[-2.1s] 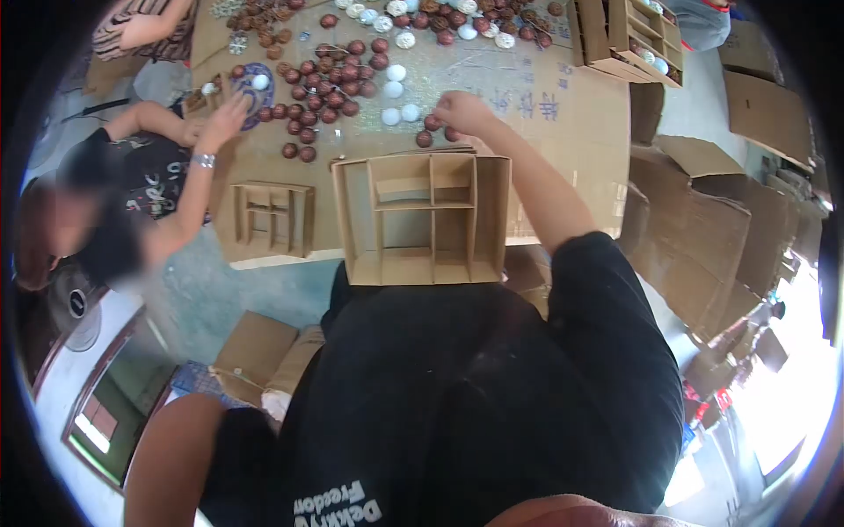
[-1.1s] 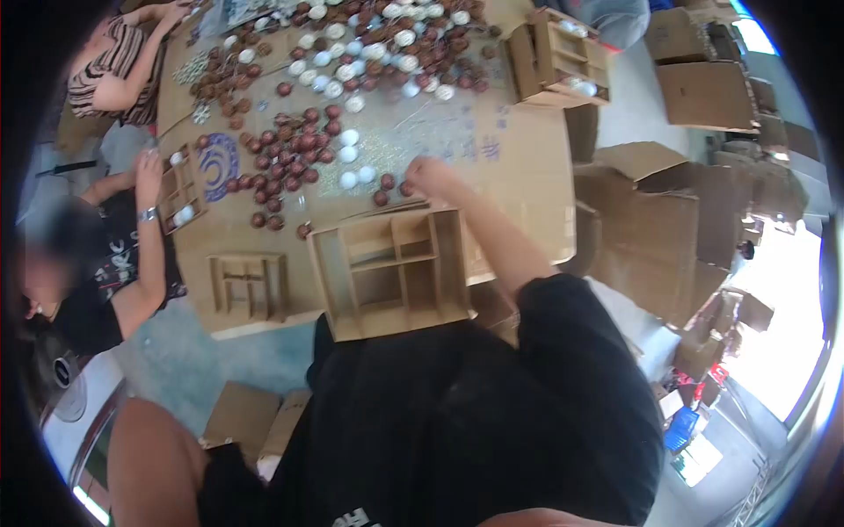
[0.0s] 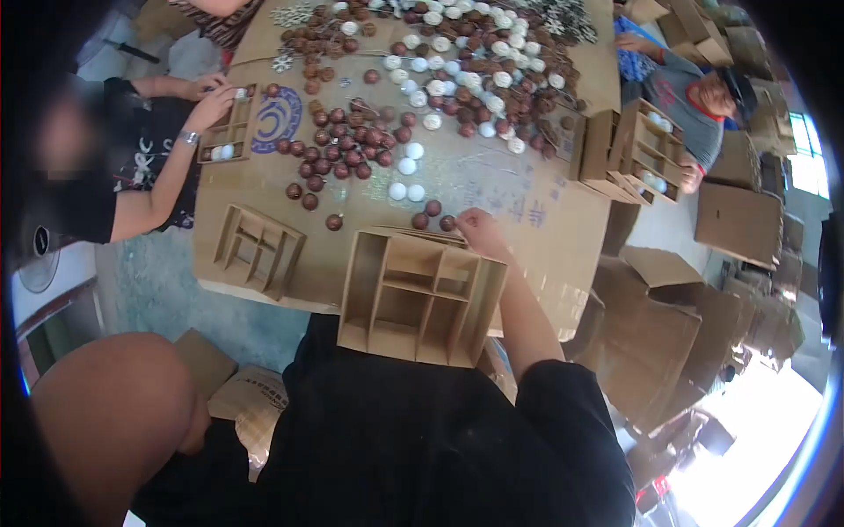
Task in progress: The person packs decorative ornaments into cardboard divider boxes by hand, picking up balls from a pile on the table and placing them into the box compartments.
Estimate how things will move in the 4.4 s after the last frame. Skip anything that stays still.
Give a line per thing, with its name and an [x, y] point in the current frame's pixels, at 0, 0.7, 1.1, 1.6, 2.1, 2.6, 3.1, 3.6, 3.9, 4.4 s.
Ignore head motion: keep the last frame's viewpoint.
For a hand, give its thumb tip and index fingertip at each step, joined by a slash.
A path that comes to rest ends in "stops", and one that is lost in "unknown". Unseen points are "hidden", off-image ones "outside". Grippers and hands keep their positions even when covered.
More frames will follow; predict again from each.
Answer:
dark red glitter ball: [448, 223] [479, 197] [483, 342] [469, 353] [469, 349] [472, 336] stops
dark red glitter ball: [335, 221] [336, 216] [329, 209] [368, 271] [389, 229] [385, 236] [391, 227] [397, 218] stops
white wicker ball: hidden hidden hidden hidden [546, 163] [527, 140] [524, 171] [501, 321] [495, 309] [489, 311]
white wicker ball: hidden hidden hidden hidden hidden hidden hidden [391, 287] [387, 250] [388, 255]
left hand: outside [335, 220]/[336, 209] [332, 213]/[327, 200] [360, 288]/[383, 256] [378, 245]/[401, 221] [387, 267]/[404, 224] [422, 243]/[439, 221] [381, 294]/[395, 264] [383, 263]/[385, 241] [379, 270]/[371, 247]
right hand: [453, 220]/[460, 220] [475, 210]/[482, 196] [488, 362]/[478, 336] [461, 368]/[477, 333] [467, 370]/[471, 343] [515, 147]/[523, 139] [514, 183]/[527, 168] [479, 320]/[515, 281] [483, 319]/[504, 293] [479, 315]/[504, 293]

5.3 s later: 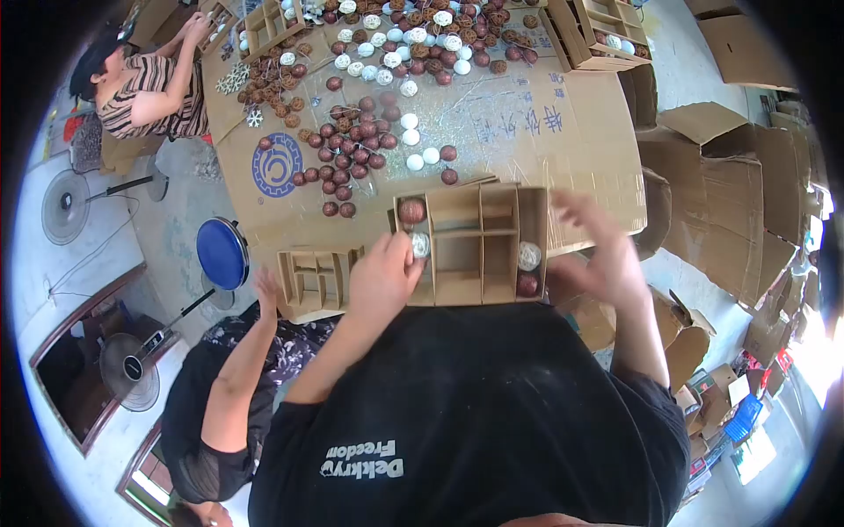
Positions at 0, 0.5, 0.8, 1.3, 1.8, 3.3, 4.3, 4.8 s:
pale blue ball: hidden hidden [431, 154] [431, 154] [431, 154] [529, 226] stops
pale blue ball: [415, 162] [415, 162] [415, 162] [415, 162] [415, 161] [419, 265] [421, 260] [416, 253]
left hand: [420, 262]/[402, 259] [392, 281]/[378, 285] [381, 246]/[368, 244] [386, 142]/[373, 126] [425, 167]/[415, 148] [421, 276]/[418, 257] [421, 279]/[415, 254] [351, 121]/[345, 101]
right hand: [540, 261]/[548, 195] [464, 64]/[472, 34] [480, 109]/[488, 86] [527, 162]/[531, 158] [499, 143]/[502, 133] [526, 238]/[534, 216] [524, 236]/[526, 209] [575, 212]/[588, 182]

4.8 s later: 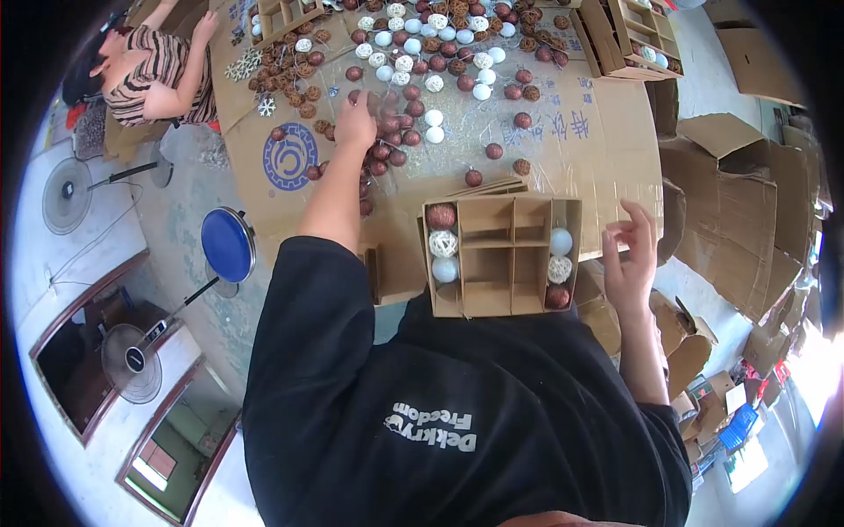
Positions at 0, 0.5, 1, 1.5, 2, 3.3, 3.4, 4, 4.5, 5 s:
cardboard divider box: [501, 256] [501, 256] [501, 256] [501, 256] [501, 256] [501, 256] [501, 256] [584, 156] [647, 50] [647, 50]
dark red glitter ball: [557, 296] [557, 296] [557, 296] [557, 296] [557, 296] [557, 296] [557, 296] [636, 220] [642, 51] [642, 51]
dark red glitter ball: [440, 216] [440, 216] [440, 216] [440, 216] [440, 216] [440, 216] [440, 216] [536, 91] hidden hidden
white wicker ball: [559, 269] [559, 269] [559, 269] [559, 269] [559, 269] [559, 269] [559, 269] [641, 191] [658, 60] [658, 60]
white wicker ball: [443, 242] [443, 242] [443, 242] [443, 242] [443, 242] [443, 242] [443, 242] [530, 123] hidden hidden
pale blue ball: [561, 241] [561, 241] [561, 241] [561, 241] [561, 241] [561, 241] [561, 241] [644, 165] [669, 69] [669, 69]
pale blue ball: [444, 269] [444, 269] [444, 269] [444, 269] [444, 269] [444, 269] [444, 269] [519, 157] hidden hidden
brown wicker ball: hidden hidden [574, 232] [580, 258] [567, 227] [567, 222] [567, 222] [645, 136] [681, 74] [681, 74]
brown wicker ball: hidden [355, 78] [454, 285] [424, 289] [449, 297] [449, 294] [449, 294] [513, 195] hidden hidden
dark red glitter ball: hidden hidden hidden hidden hidden hidden hidden hidden [431, 177] [415, 180]
left hand: [371, 116]/[365, 94] [371, 89]/[360, 72] [464, 303]/[442, 248] [437, 305]/[415, 275] [453, 307]/[445, 297] [432, 279]/[423, 272] [424, 264]/[417, 265] [445, 248]/[443, 240] [389, 230]/[390, 224] [420, 186]/[410, 172]
right hand: [607, 232]/[623, 203] [656, 193]/[665, 173] [548, 245]/[577, 198] [561, 255]/[582, 228] [558, 215]/[575, 212] [569, 204]/[574, 188] [574, 218]/[580, 194] [654, 169]/[649, 177] [646, 77]/[639, 81] [536, 126]/[546, 120]

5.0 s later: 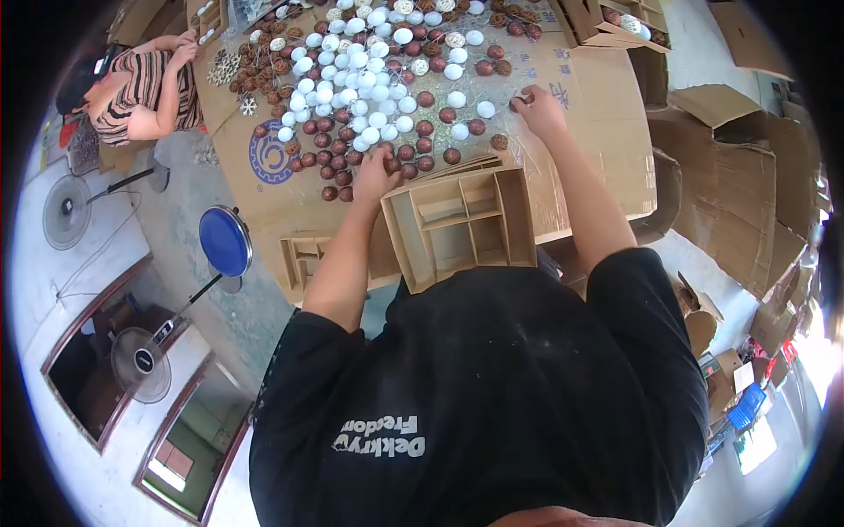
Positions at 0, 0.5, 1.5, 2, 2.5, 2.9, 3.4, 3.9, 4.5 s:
dark red glitter ball: [517, 104] [516, 276] [517, 278] [521, 265] [522, 252] stops
dark red glitter ball: [392, 165] [345, 191] [389, 218] [400, 211] [404, 200] stops
white wicker ball: hidden hidden hidden hidden [448, 40] [454, 34] [544, 145] [522, 233] [521, 232]
white wicker ball: hidden hidden hidden hidden [420, 64] [420, 64] [424, 67] [365, 178] [409, 226]
left hand: [397, 170]/[386, 157] [335, 187]/[342, 185] [377, 216]/[376, 204] [409, 219]/[394, 199] [394, 223]/[382, 209] [410, 96]/[403, 83] [421, 73]/[418, 60] [369, 189]/[364, 155] [407, 233]/[397, 206]
right hand: [509, 102]/[521, 95] [526, 267]/[517, 247] [515, 286]/[519, 249] [522, 280]/[517, 245] [541, 221]/[541, 199] [447, 47]/[458, 35] [527, 168]/[541, 138] [514, 230]/[533, 207] [527, 221]/[532, 212]

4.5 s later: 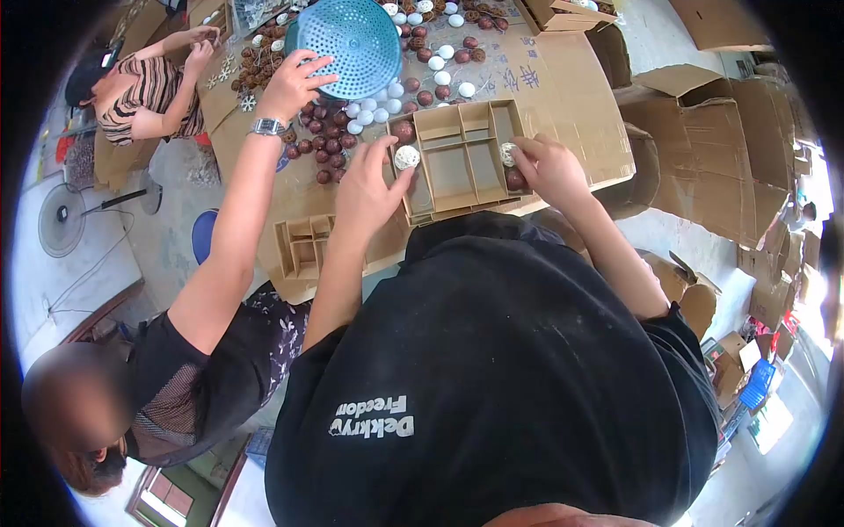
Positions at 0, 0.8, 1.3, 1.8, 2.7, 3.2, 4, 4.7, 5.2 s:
pale blue ball: hidden [465, 87] [465, 87] [465, 87] [511, 144] stops
pale blue ball: hidden hidden hidden [356, 118] [351, 124] [374, 179] [415, 192] stops
brown wicker ball: [480, 117] [480, 117] [480, 117] [480, 117] [480, 117] [480, 117] [480, 117] [480, 117] [499, 96]
left hand: [404, 169]/[394, 142] [412, 161]/[398, 145] [416, 181]/[397, 162] [367, 149]/[360, 146] [358, 130]/[343, 122] [355, 180]/[367, 162] [419, 204]/[414, 180] [376, 146]/[367, 140] [392, 135]/[381, 122]
right hand: [514, 150]/[517, 147] [500, 205]/[515, 149] [510, 214]/[512, 155] [525, 93]/[524, 84] [506, 153]/[510, 129] [506, 138]/[508, 128] [504, 146]/[507, 134] [474, 109]/[479, 101] [494, 98]/[500, 93]

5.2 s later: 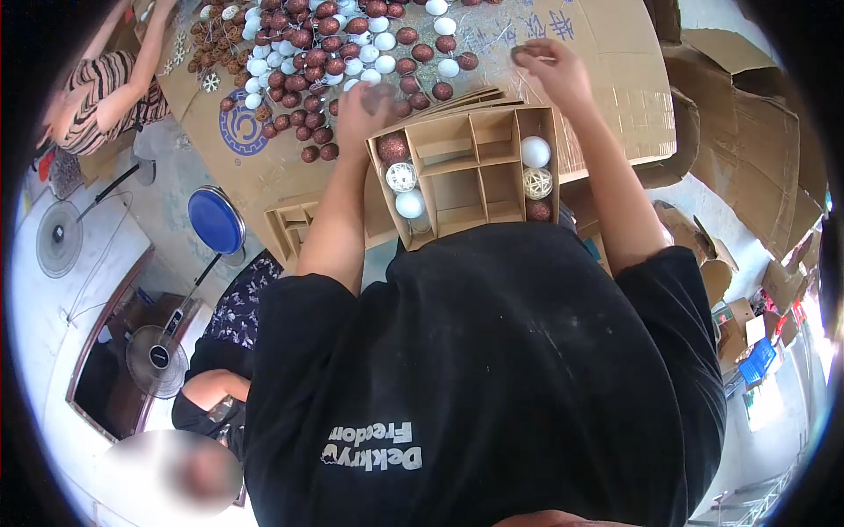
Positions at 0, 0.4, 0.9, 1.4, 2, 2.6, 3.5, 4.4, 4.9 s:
cardboard divider box: [464, 174] [464, 174] [464, 174] [464, 174] [464, 174] [464, 174] [475, 168] [598, 52] [598, 52]
dark red glitter ball: [538, 211] [538, 211] [538, 211] [538, 211] [538, 211] [538, 211] [540, 212] [611, 15] [611, 15]
white wicker ball: [537, 182] [537, 182] [537, 182] [537, 182] [537, 182] [537, 182] [542, 181] [594, 15] [594, 15]
white wicker ball: [401, 177] [401, 177] [401, 177] [401, 177] [401, 177] [401, 177] [401, 171] [604, 90] [604, 90]
pale blue ball: [534, 152] [534, 152] [534, 152] [534, 152] [534, 152] [534, 152] [541, 156] [577, 15] [577, 15]
pale blue ball: [409, 203] [409, 203] [409, 203] [409, 203] [409, 203] [409, 203] [410, 201] [617, 87] [617, 87]
brown wicker ball: [524, 55] [588, 135] [536, 135] [534, 124] [534, 124] [534, 124] [534, 118] [562, 18] hidden
brown wicker ball: hidden hidden hidden hidden outside [398, 185] [416, 193] [634, 85] [634, 85]
dark red glitter ball: hidden hidden hidden hidden hidden hidden hidden outside [497, 8]
dark red glitter ball: hidden hidden hidden hidden hidden hidden hidden [336, 67] [345, 96]
left hand: [385, 100]/[370, 85] [340, 110]/[319, 105] [362, 120]/[346, 114] [365, 81]/[363, 76] outside [387, 226]/[392, 186] [427, 240]/[419, 219] [346, 78]/[329, 71] [328, 109]/[322, 99]
right hand: [517, 58]/[525, 48] [589, 146]/[608, 112] [547, 140]/[553, 113] [543, 124]/[554, 109] [575, 114]/[580, 99] [565, 126]/[571, 106] [566, 172]/[570, 178] [497, 18]/[504, 11] [486, 17]/outside

